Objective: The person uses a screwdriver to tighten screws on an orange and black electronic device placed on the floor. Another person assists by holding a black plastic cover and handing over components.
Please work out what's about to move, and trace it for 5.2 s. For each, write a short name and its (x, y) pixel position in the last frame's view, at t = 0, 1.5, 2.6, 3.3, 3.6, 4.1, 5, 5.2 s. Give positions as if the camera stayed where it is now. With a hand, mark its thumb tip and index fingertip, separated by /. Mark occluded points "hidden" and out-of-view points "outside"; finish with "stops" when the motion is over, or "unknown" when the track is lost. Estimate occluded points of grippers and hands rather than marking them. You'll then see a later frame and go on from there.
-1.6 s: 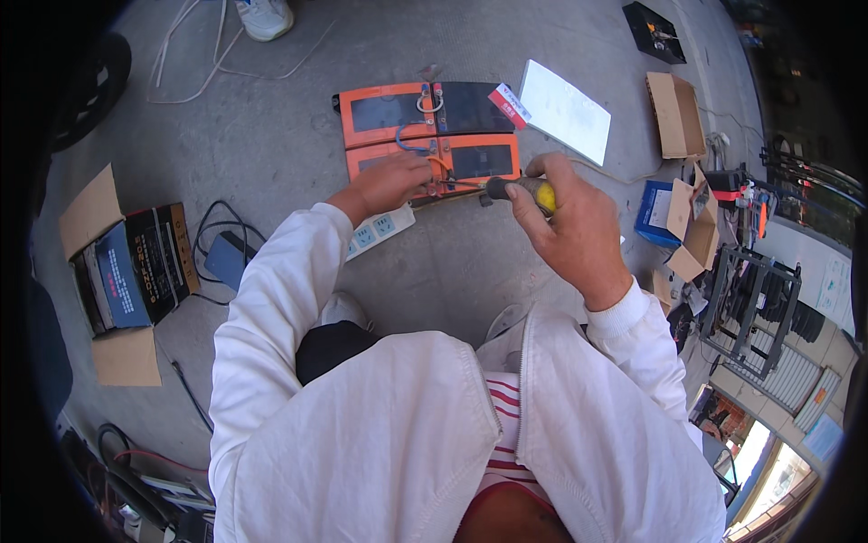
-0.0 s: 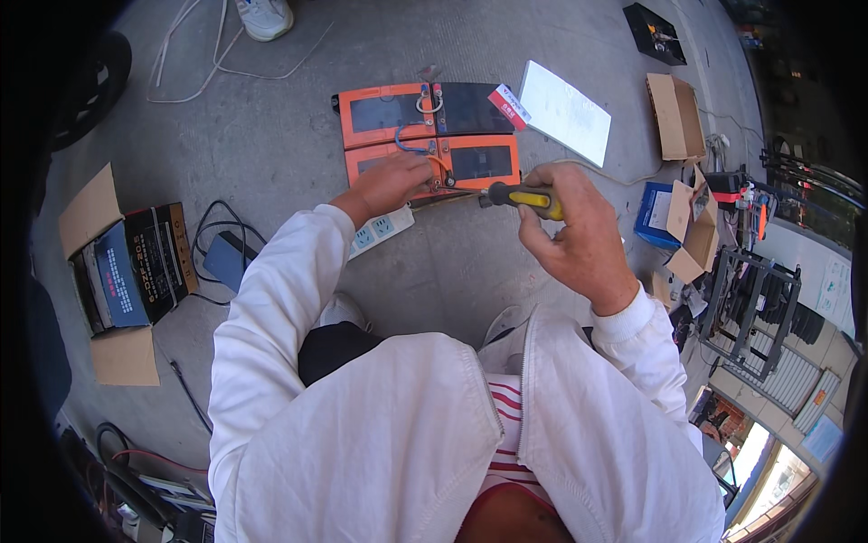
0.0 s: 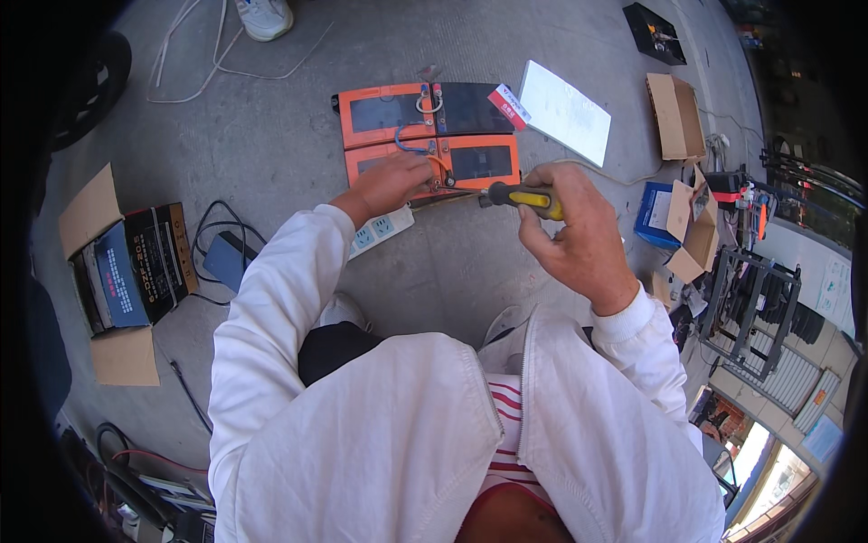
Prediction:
yellow and black screwdriver: (510, 195) (501, 194) (489, 197) (487, 193) (480, 192) (478, 186) (496, 180) (496, 183)
right hand: (526, 214)/(533, 181) (514, 216)/(521, 187) (493, 219)/(501, 188) (483, 213)/(501, 175) (479, 216)/(496, 181) (480, 202)/(497, 172) (499, 195)/(519, 165) (501, 199)/(520, 170)

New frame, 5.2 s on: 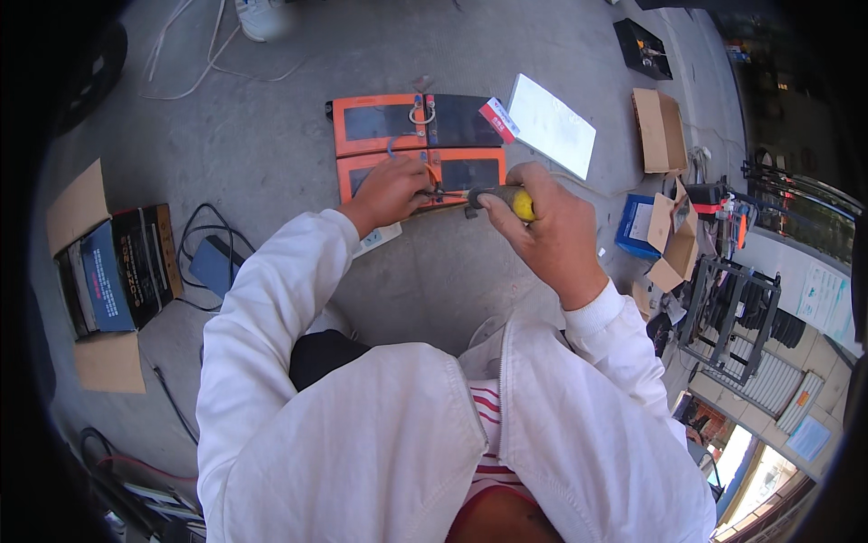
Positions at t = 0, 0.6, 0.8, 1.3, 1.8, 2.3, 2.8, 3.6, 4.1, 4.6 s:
left hand: (423, 200)/(426, 191) (419, 203)/(427, 190) (419, 201)/(426, 191) (415, 198)/(418, 192) (405, 195)/(411, 189) stops

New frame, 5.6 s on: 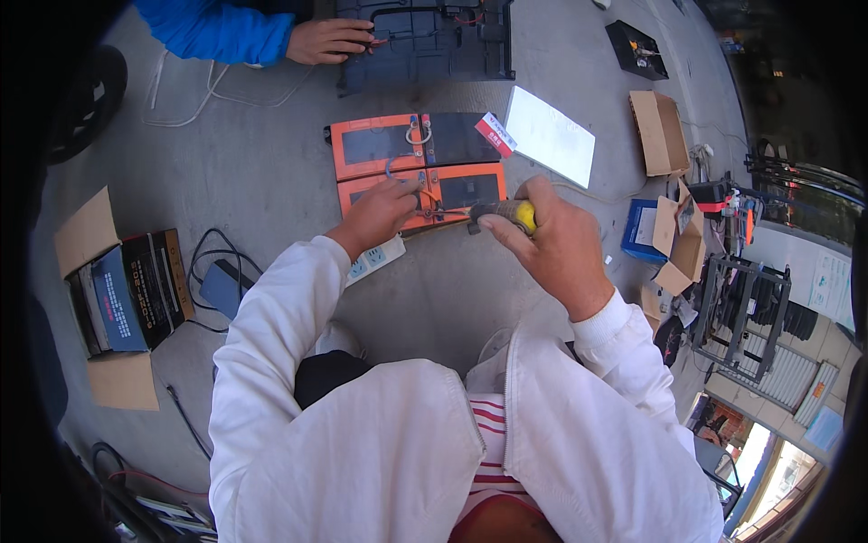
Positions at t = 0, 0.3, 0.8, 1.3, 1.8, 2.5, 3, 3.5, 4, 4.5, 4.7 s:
yellow and black screwdriver: (491, 213) (497, 206) (485, 227) (489, 225) (494, 220) (486, 222) (488, 218) (476, 225) (486, 225) (441, 216) (453, 222)
black lead wire with terminal: (400, 37) (400, 37) (400, 37) (400, 37) (400, 37) (400, 37) (400, 37) (426, 60) (449, 82) (483, 107) (490, 123)
left hand: (412, 213)/(410, 208) (411, 214)/(411, 207) (412, 216)/(410, 208) (412, 215)/(409, 210) (411, 214)/(409, 209) (410, 215)/(414, 205) (408, 217)/(412, 206) (386, 119)/(393, 100) (387, 103)/(386, 98) (416, 127)/(418, 127) (422, 137)/(423, 133)
right hand: (492, 233)/(516, 197) (496, 221)/(524, 195) (484, 245)/(513, 211) (491, 252)/(507, 211) (489, 242)/(515, 206) (470, 233)/(510, 217) (465, 228)/(504, 212) (457, 242)/(493, 215) (468, 242)/(500, 221) (434, 238)/(459, 207) (443, 238)/(470, 208)

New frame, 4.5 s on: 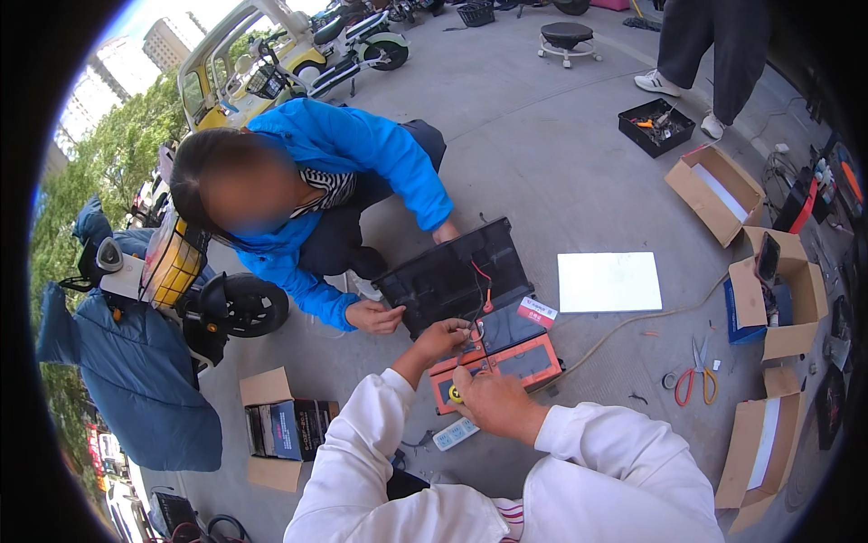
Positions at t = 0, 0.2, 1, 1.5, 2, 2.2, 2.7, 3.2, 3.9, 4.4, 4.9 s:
yellow and black screwdriver: (457, 391) (463, 393) (474, 401) (472, 405) (468, 401) (468, 400) (473, 401) (472, 403) (476, 404) (494, 403) (496, 390)
black lead wire with terminal: (475, 312) (483, 321) (496, 332) (493, 339) (490, 334) (490, 330) (487, 323) (497, 338) (504, 341) (478, 330) (482, 332)
left hand: (469, 330)/(475, 329) (475, 336)/(481, 331) (489, 348)/(494, 340) (488, 359)/(491, 347) (487, 350)/(490, 343) (488, 348)/(489, 341) (484, 340)/(487, 331) (496, 360)/(502, 352) (504, 365)/(511, 356) (483, 345)/(486, 344) (479, 347)/(483, 339)
right hand: (456, 404)/(469, 383) (459, 404)/(473, 383) (467, 413)/(482, 394) (467, 415)/(481, 395) (464, 413)/(481, 395) (464, 412)/(479, 392) (466, 411)/(482, 392) (467, 414)/(481, 393) (468, 413)/(483, 394) (484, 412)/(498, 394) (490, 401)/(503, 380)

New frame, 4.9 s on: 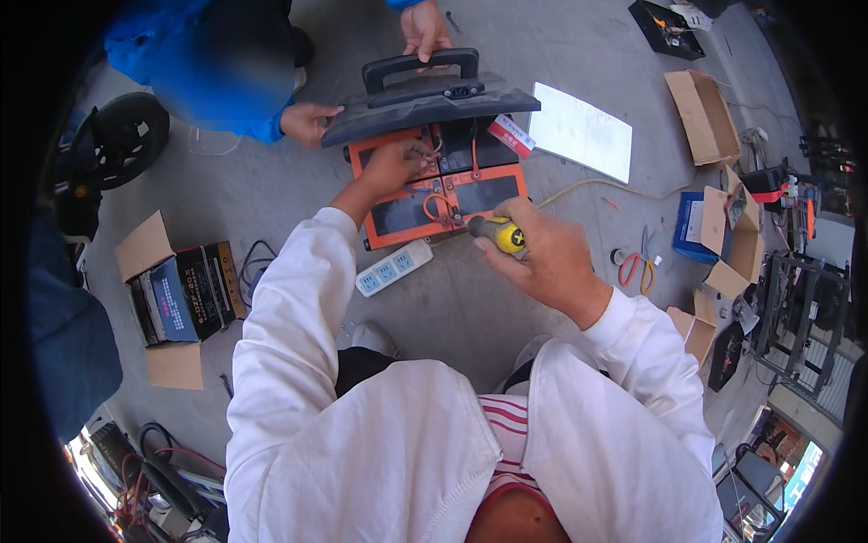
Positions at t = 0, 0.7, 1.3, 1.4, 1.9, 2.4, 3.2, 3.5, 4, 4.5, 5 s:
yellow and black screwdriver: (491, 231) (525, 149) (492, 147) (488, 147) (580, 49) (626, 182) (506, 139) (500, 140) (479, 137) (482, 134) (467, 133)
black lead wire with terminal: (438, 144) (427, 142) (414, 151) (412, 151) (406, 145) (426, 156) stops
left hand: (425, 164)/(429, 154) (422, 158)/(428, 161) (403, 157)/(414, 155) (399, 157)/(410, 154) (403, 156)/(403, 144) (423, 169)/(426, 160) stops
right hand: (479, 246)/(502, 217) (535, 145)/(565, 140) (497, 142)/(527, 132) (492, 141)/(521, 133) (614, 48)/(646, 55) (654, 197)/(673, 186) (500, 132)/(528, 128) (495, 131)/(525, 126) (475, 136)/(499, 115) (477, 119)/(515, 118) (459, 142)/(475, 113)

